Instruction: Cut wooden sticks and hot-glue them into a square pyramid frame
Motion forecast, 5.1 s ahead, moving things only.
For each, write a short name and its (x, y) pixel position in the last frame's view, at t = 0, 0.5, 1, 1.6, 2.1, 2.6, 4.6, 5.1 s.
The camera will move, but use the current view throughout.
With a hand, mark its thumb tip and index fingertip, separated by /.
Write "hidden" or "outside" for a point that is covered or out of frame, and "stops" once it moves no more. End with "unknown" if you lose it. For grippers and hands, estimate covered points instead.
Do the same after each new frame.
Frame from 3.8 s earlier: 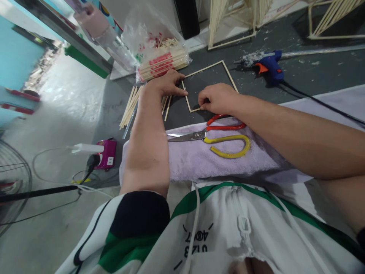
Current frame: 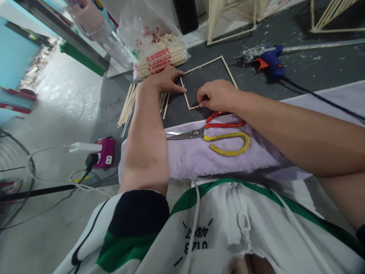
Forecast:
right hand: (198, 106)/(198, 104) (199, 105)/(198, 104) (198, 105)/(197, 104) (201, 105)/(190, 106) (202, 104)/(188, 106) (202, 109)/(188, 109) (251, 64)/(242, 61) (248, 62)/(240, 61)

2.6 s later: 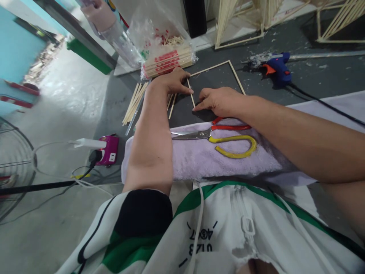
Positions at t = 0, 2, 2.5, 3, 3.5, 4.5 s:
right hand: (208, 110)/(194, 110) (258, 69)/(249, 66) (255, 67)/(247, 65) (249, 76)/(240, 76) (244, 87)/(238, 82) (244, 97)/(235, 83)

